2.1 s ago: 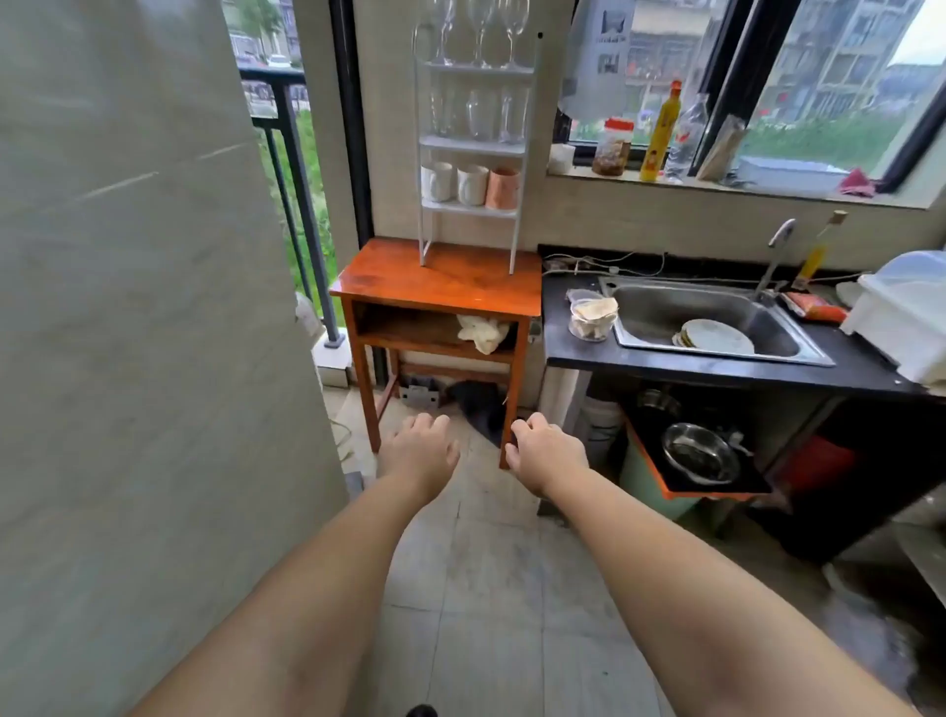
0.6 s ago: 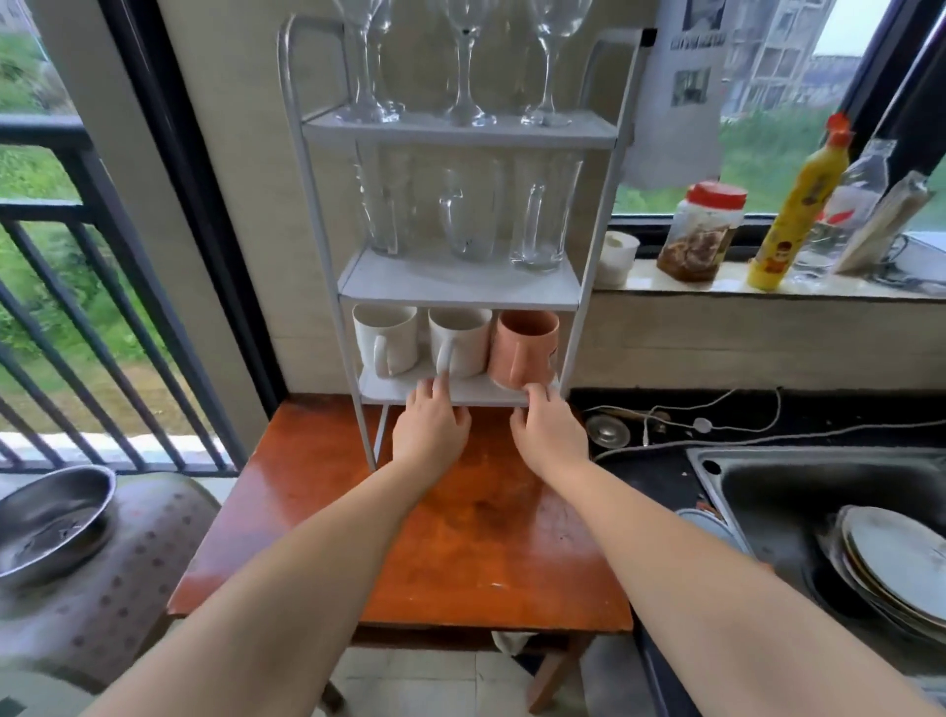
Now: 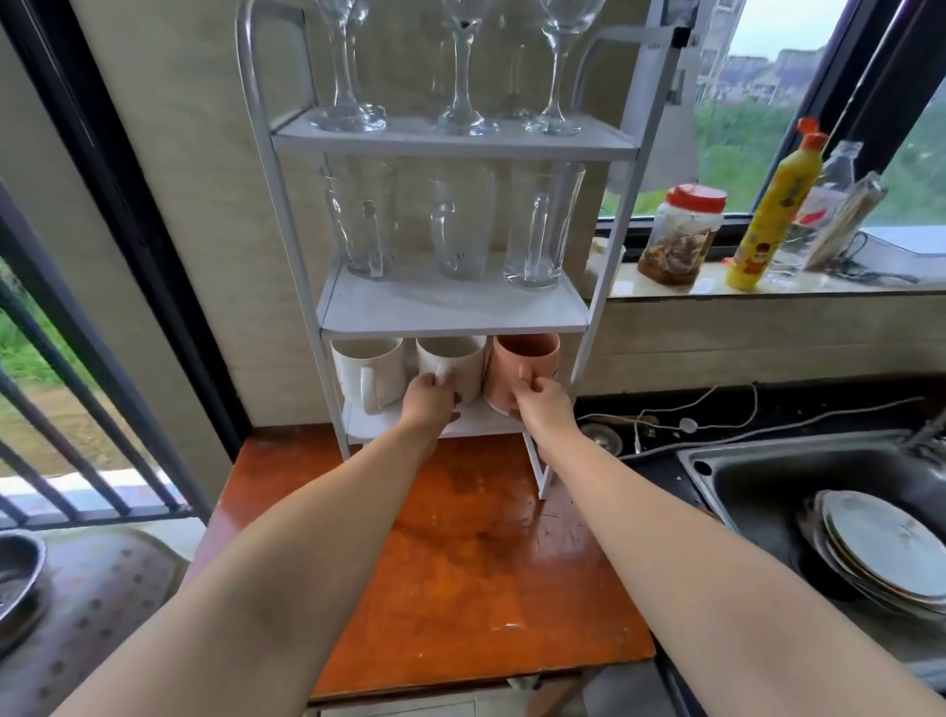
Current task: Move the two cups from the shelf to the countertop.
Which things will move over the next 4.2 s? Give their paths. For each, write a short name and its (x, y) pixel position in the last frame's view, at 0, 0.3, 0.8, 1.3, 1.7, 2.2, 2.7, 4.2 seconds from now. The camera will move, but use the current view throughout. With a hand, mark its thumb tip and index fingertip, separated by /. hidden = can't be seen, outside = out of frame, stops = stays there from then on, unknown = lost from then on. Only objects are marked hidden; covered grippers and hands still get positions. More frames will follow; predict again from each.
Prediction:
white ceramic mug: (451, 367) (453, 372) (479, 460) (835, 578) outside hidden hidden hidden
pink ceramic mug: (523, 368) (522, 378) (578, 471) outside outside hidden hidden hidden
left hand: (445, 372)/(450, 384) (442, 372)/(453, 387) (466, 467)/(468, 484) (800, 577)/(821, 611) outside unknown
right hand: (520, 373)/(514, 386) (537, 377)/(528, 390) (602, 470)/(585, 505) outside outside unknown

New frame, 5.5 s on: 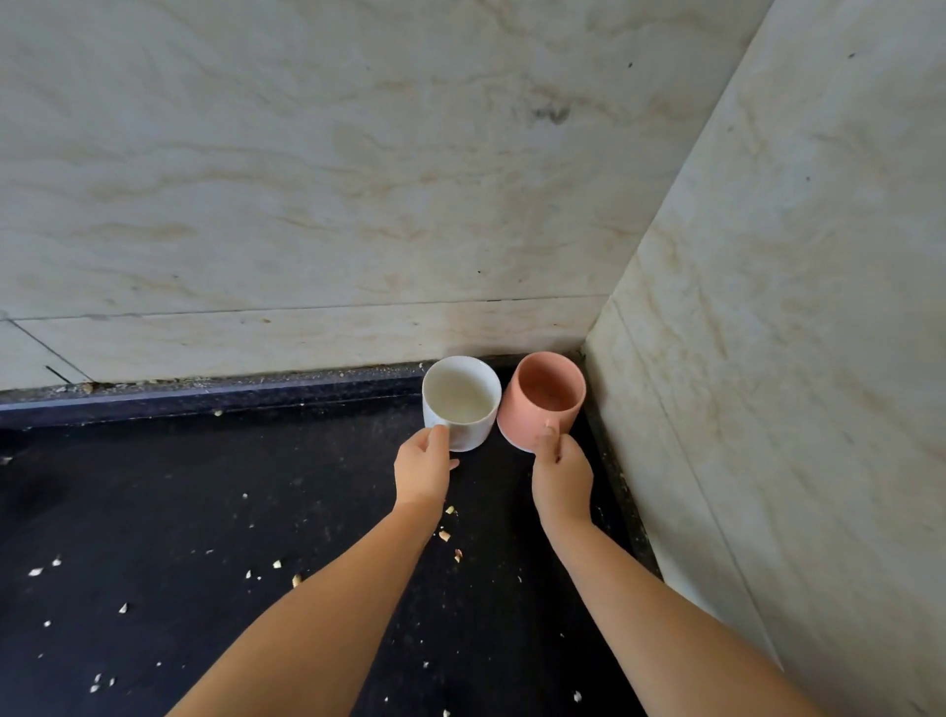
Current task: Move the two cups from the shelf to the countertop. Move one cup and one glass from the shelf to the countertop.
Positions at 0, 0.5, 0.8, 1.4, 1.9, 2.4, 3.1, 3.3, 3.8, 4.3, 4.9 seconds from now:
left hand: (437, 433)/(448, 452) (417, 419)/(417, 420) (369, 413)/(360, 395) outside unknown
right hand: (551, 423)/(537, 456) (570, 426)/(560, 441) (552, 399)/(557, 369) outside unknown

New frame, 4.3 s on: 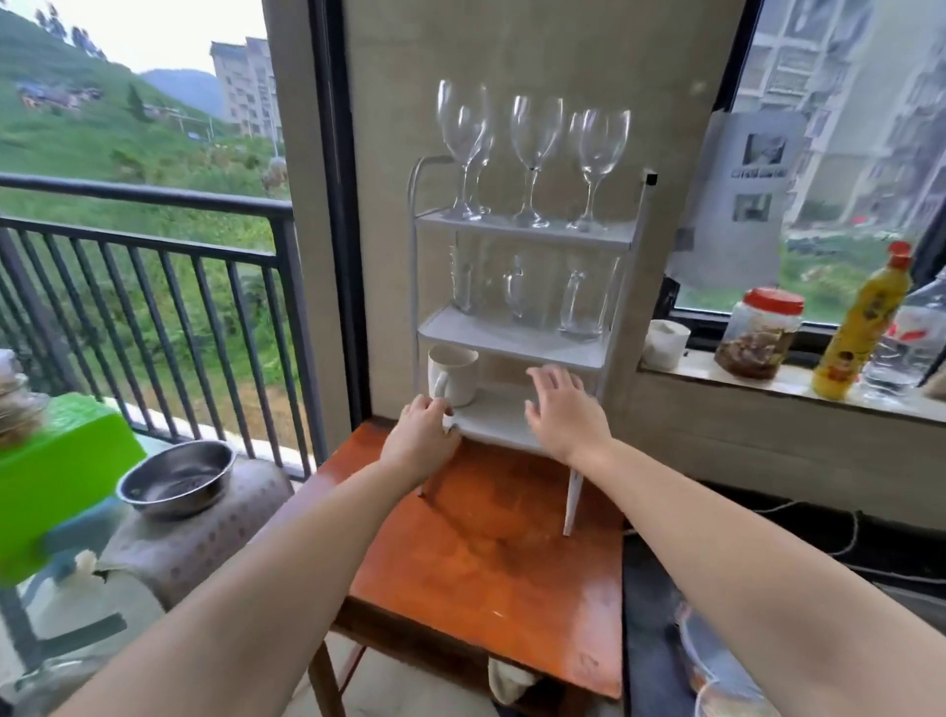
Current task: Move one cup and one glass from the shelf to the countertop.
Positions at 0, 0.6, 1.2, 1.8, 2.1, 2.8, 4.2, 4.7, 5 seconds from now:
white ceramic mug: (452, 374) (447, 371) (450, 382) (451, 409) (447, 463) outside hidden hidden hidden
tall smooth glass mug: (585, 296) (580, 291) (573, 293) (553, 321) (581, 413) outside hidden hidden hidden
left hand: (456, 423)/(447, 411) (459, 385)/(451, 380) (452, 387)/(452, 393) (445, 419)/(445, 417) (439, 471)/(443, 469) outside unknown
right hand: (529, 399)/(532, 369) (563, 298)/(569, 304) (577, 286)/(564, 299) (557, 314)/(546, 331) (584, 401)/(570, 431) outside unknown

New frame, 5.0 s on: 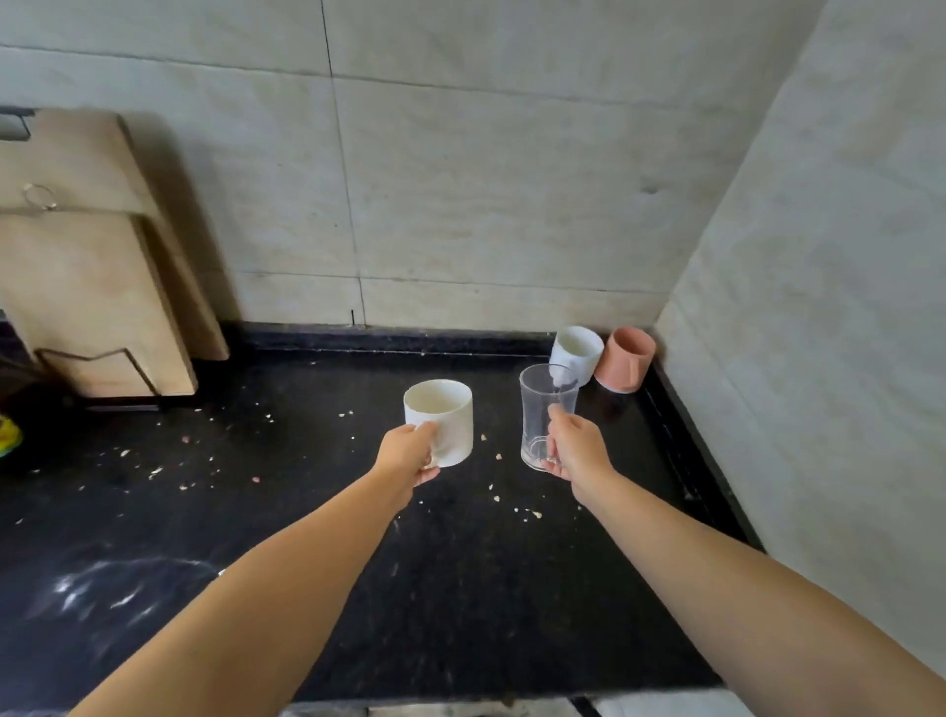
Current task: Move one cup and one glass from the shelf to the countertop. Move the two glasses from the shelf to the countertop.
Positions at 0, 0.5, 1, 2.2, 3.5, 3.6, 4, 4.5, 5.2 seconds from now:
white ceramic mug: (439, 421) (470, 350) (479, 345) (484, 343) hidden hidden hidden hidden hidden
tall smooth glass mug: (547, 415) (526, 346) (530, 340) (535, 336) hidden hidden hidden hidden hidden
left hand: (430, 431)/(431, 430) (459, 365)/(466, 374) (470, 365)/(470, 372) (438, 374)/(428, 366) unknown
right hand: (552, 409)/(542, 433) (529, 357)/(523, 368) (531, 354)/(522, 371) (531, 389)/(526, 367) unknown

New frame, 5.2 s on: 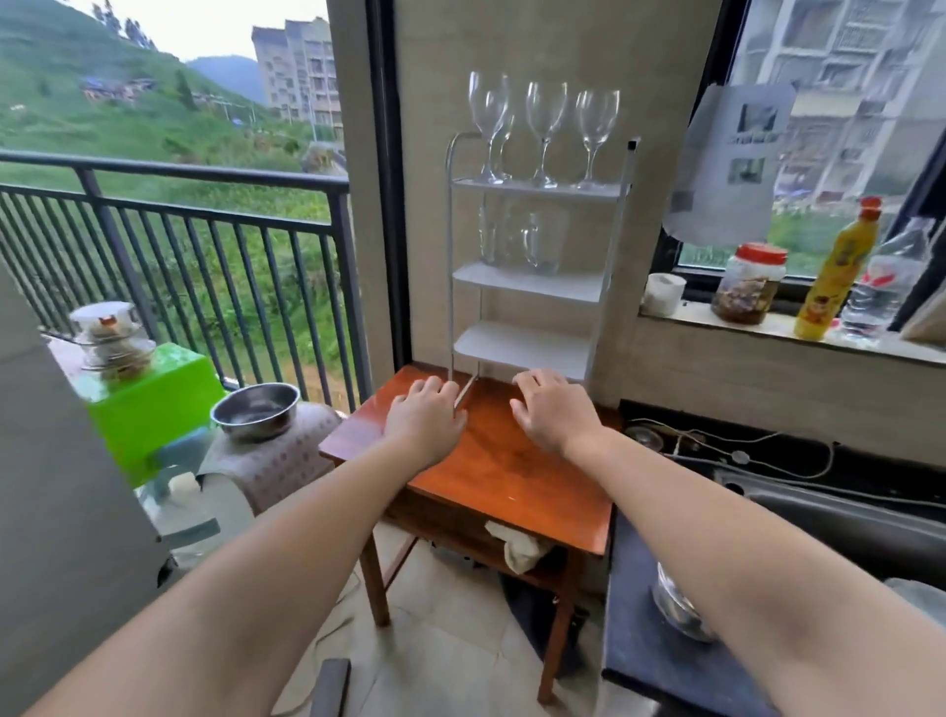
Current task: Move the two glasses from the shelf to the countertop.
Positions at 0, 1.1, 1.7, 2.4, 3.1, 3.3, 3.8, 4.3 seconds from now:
faceted glass mug: (492, 234) (491, 228) (494, 234) (456, 262) (444, 432) (518, 486) outside hidden
ribbed glass mug: (541, 242) (541, 231) (549, 237) (530, 258) (537, 455) (617, 534) outside hidden
left hand: (463, 404)/(454, 390) (501, 245)/(503, 248) (495, 233)/(502, 244) (458, 256)/(465, 267) (441, 424)/(458, 435) (513, 480)/(521, 503) outside unknown
right hand: (513, 396)/(517, 377) (519, 234)/(518, 250) (556, 232)/(543, 243) (538, 247)/(525, 259) (554, 443)/(528, 458) (638, 525)/(610, 544) outside unknown

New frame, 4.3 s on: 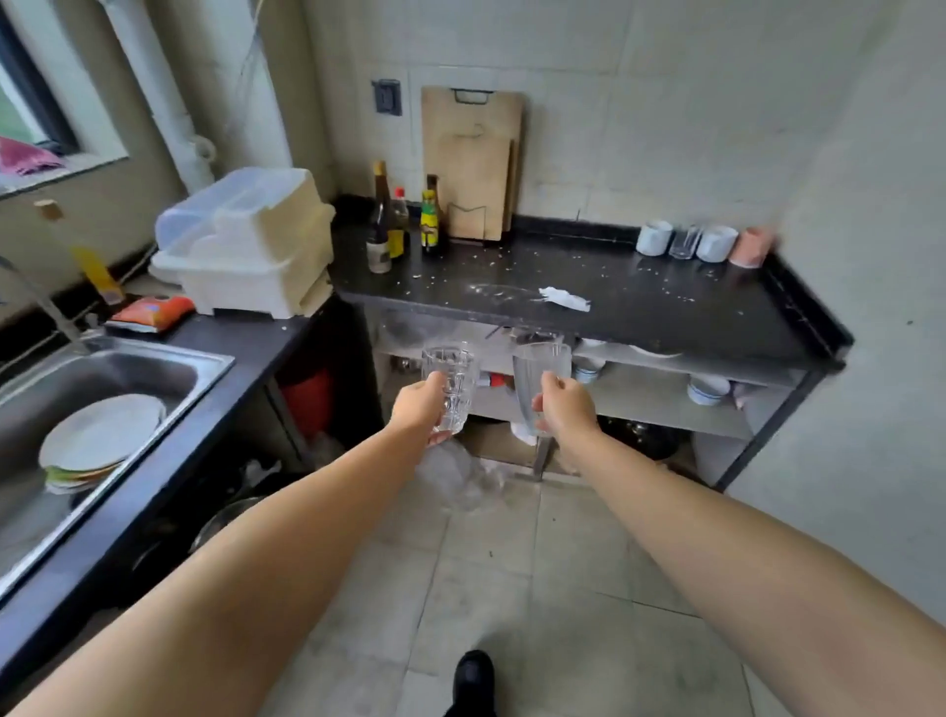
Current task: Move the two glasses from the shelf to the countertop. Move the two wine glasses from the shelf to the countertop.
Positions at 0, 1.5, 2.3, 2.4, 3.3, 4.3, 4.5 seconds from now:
faceted glass mug: (449, 387) (723, 235) (738, 238) stops
ribbed glass mug: (542, 384) (776, 256) (769, 253) stops
left hand: (440, 382)/(452, 394) (712, 236)/(716, 244) (726, 254)/(732, 253) (726, 256)/(731, 253) (714, 249)/(718, 254) (646, 208)/(638, 209) (626, 222)/(616, 223)
right hand: (550, 377)/(534, 403) (785, 254)/(774, 260) (771, 260)/(765, 260) (771, 260)/(764, 260) (781, 256)/(776, 258) (670, 206)/(665, 207) (649, 220)/(640, 219)

